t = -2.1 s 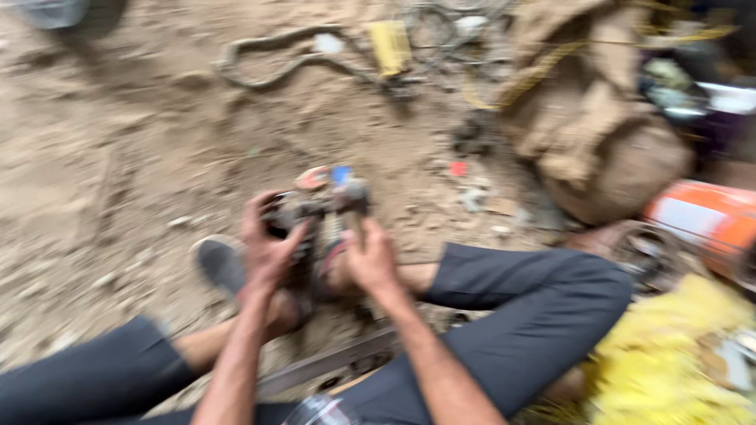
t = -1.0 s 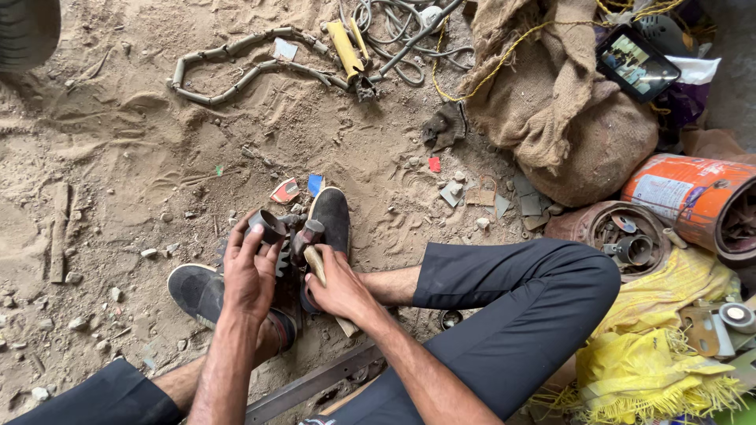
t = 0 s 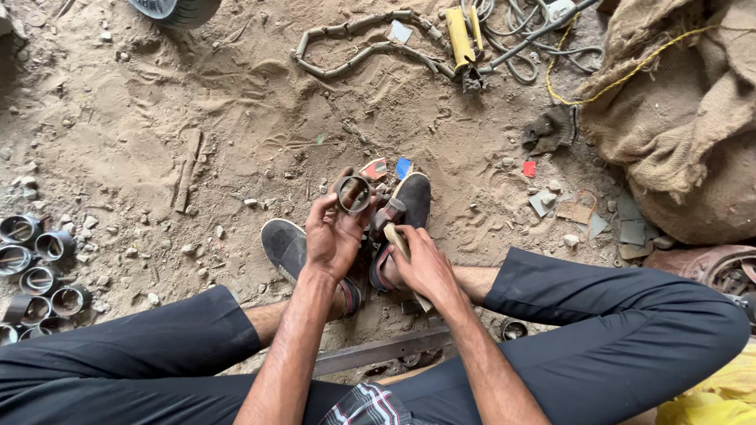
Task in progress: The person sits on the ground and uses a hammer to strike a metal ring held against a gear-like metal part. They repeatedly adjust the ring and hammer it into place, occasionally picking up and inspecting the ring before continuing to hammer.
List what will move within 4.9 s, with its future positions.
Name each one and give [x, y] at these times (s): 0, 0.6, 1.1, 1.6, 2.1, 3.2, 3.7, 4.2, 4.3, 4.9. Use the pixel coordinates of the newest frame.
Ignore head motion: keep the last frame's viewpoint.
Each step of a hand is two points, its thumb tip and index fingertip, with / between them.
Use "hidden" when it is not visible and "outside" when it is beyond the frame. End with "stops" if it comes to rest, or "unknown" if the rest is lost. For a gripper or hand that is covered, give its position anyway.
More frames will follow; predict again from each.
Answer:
short steel ring: [353, 194] [263, 213] hidden hidden hidden hidden hidden hidden hidden hidden
short steel ring with a hole: [513, 331] [513, 331] [513, 331] [513, 331] [513, 331] outside [603, 168] outside outside outside
hammer with wooden handle: [397, 242] [396, 241] [399, 240] [412, 218] hidden [377, 204] stops
left hand: [337, 199]/[350, 174] [249, 221]/[256, 205] [192, 231]/[204, 216] [454, 255]/[461, 231] [405, 244]/[402, 237] [405, 294]/[399, 242] [403, 301]/[402, 263] [399, 310]/[404, 272] stops
right hand: [395, 249]/[405, 231] [396, 252]/[403, 230] [400, 251]/[408, 229] outside [543, 331]/[562, 307] outside [588, 185]/[611, 146] outside outside [749, 207]/outside

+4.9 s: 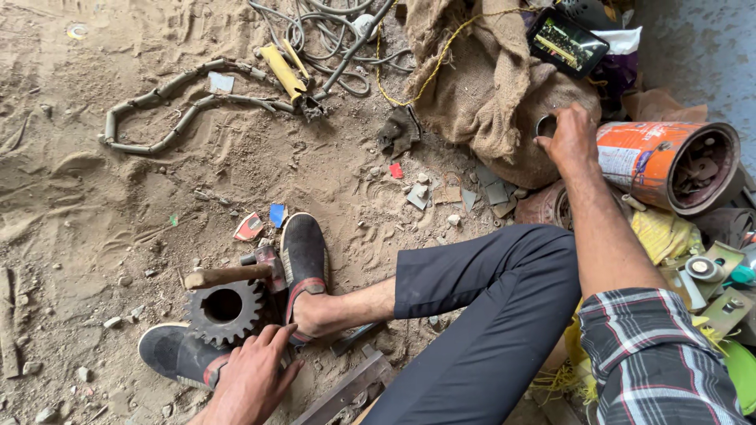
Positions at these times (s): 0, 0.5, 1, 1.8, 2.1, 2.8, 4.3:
short steel ring with a hole: [548, 126] [585, 104] [555, 112] [544, 100] [299, 253] [273, 324] [280, 320]
left hand: [299, 366]/[290, 326] [298, 365]/[290, 323] [296, 368]/[290, 327] [291, 347]/[283, 319] [255, 313]/[256, 283] [254, 318]/[254, 307] [258, 320]/[256, 309]
right hand: [537, 143]/[554, 115] [569, 118]/[598, 91] [537, 125]/[562, 102] [518, 107]/[547, 88] [290, 287]/[290, 235] [273, 316]/[269, 313] [277, 313]/[275, 307]

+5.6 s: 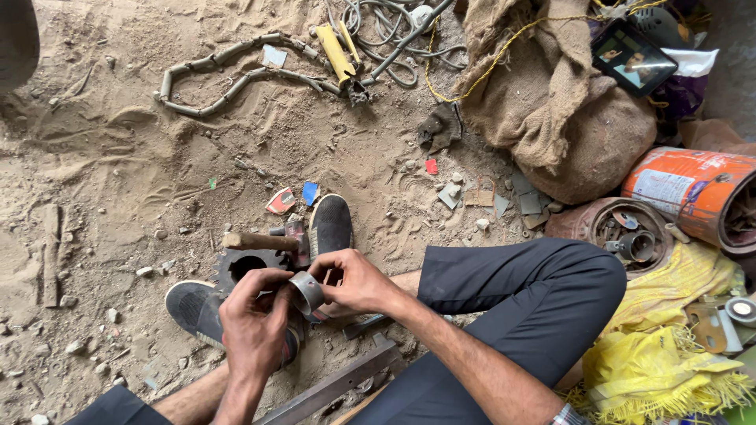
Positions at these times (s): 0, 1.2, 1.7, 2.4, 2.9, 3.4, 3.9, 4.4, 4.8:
short steel ring with a hole: [304, 293] [310, 297] [311, 298] [214, 274] [213, 275] [223, 279] stops
flat metal file with teal grip: [366, 325] [366, 325] [366, 325] [366, 325] [366, 325] [366, 325] [366, 325] [385, 328] [344, 346]
left hand: [290, 288]/[289, 274] [295, 293]/[295, 278] [296, 294]/[296, 280] [204, 271]/[200, 269] [213, 271]/[204, 266] [218, 272]/[212, 270] stops
right hand: [315, 289]/[309, 284] [318, 282]/[311, 276] [318, 283]/[316, 279] [351, 236]/[348, 210] [356, 326]/[358, 326] [357, 332]/[362, 331] [363, 332]/[366, 333] [361, 326]/[369, 328] [367, 330]/[365, 326]

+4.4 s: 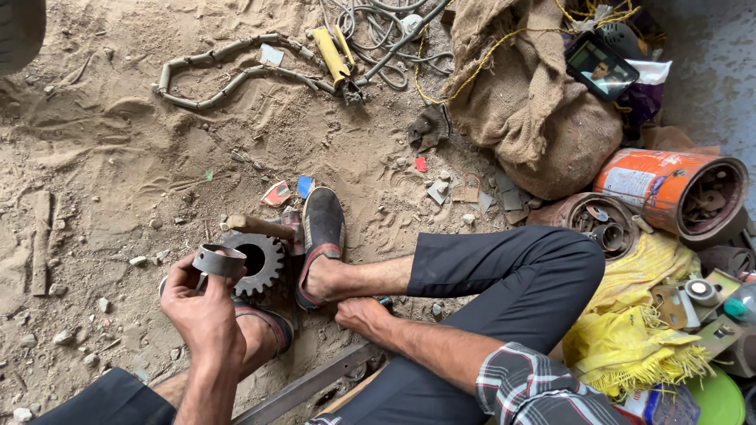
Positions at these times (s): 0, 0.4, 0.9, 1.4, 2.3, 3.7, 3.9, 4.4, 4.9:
short steel ring with a hole: [220, 261] [219, 261] [233, 265] [237, 265] [279, 249] [247, 268] stops
hammer with wooden handle: [266, 228] [266, 228] [266, 228] [266, 228] [279, 219] [314, 228] stops
flat metal file with teal grip: [380, 305] [341, 323] [315, 318] [315, 308] [315, 284] [261, 264] [263, 260] [315, 255] [316, 260]
left hand: [218, 254]/[210, 254] [217, 254]/[210, 254] [233, 257]/[227, 253] [235, 257]/[228, 252] [289, 245]/[288, 230] [237, 262]/[239, 252] [241, 269]/[244, 244] [257, 286]/[246, 250] [258, 286]/[242, 251]
right hand: [352, 317]/[359, 318] [357, 321]/[355, 317] [337, 330]/[338, 331] [328, 340]/[330, 337] [302, 304]/[312, 306] [292, 281]/[278, 264] [300, 281]/[279, 263] [303, 287]/[276, 264] [306, 288]/[277, 263]

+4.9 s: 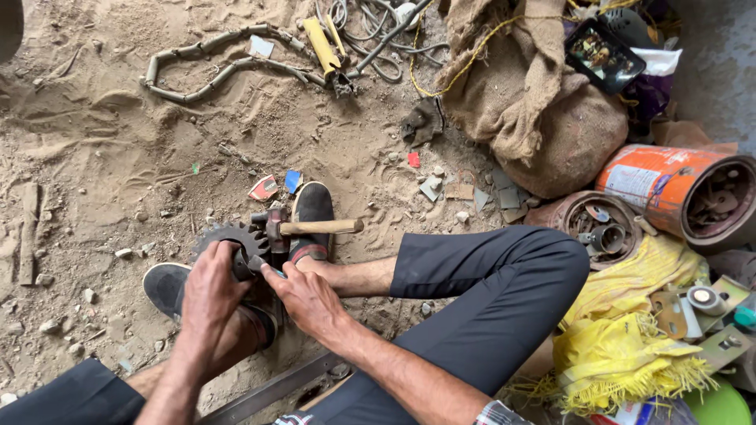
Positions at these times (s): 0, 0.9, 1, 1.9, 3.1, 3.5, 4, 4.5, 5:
left hand: [249, 283]/[233, 247] [252, 281]/[231, 251] [250, 280]/[234, 249] [249, 279]/[237, 247] [255, 271]/[237, 246] [253, 280]/[231, 245] [250, 275]/[231, 241] [248, 275]/[231, 249] [261, 274]/[236, 249]

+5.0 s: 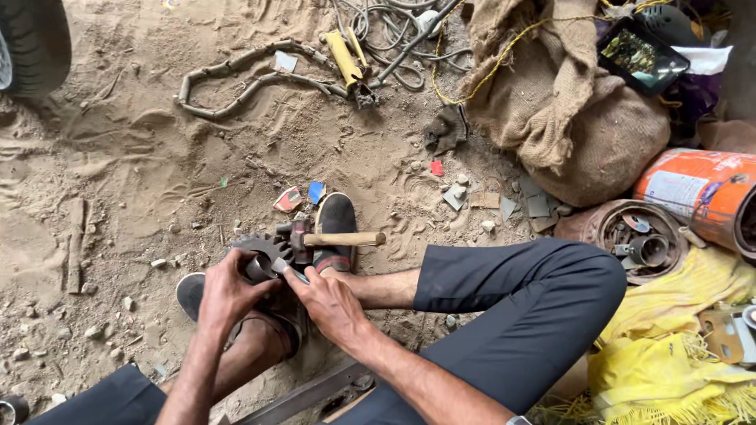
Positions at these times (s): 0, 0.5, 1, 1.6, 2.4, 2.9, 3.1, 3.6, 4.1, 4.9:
short steel ring with a hole: [259, 267] [254, 268] [245, 265] [280, 270] [297, 276] [294, 273] [294, 272] [294, 273] [296, 275] [300, 270]
flat metal file with teal grip: [289, 272] [290, 255] [291, 263] [303, 272] hidden hidden hidden hidden hidden hidden
left hand: [275, 284]/[252, 259] [275, 282]/[248, 248] [255, 257]/[251, 252] [296, 286]/[277, 249] [303, 297]/[306, 252] [302, 293]/[298, 248] [304, 293]/[298, 248] [302, 292]/[297, 247] [304, 293]/[304, 250] [314, 288]/[293, 250]
right hand: [313, 289]/[287, 262] [304, 274]/[296, 251] [325, 278]/[307, 252] [310, 286]/[310, 263] [300, 272]/[300, 261] [299, 265]/[301, 258] [302, 265]/[298, 261] [303, 269]/[301, 264] [301, 273]/[307, 269] [308, 265]/[312, 259]

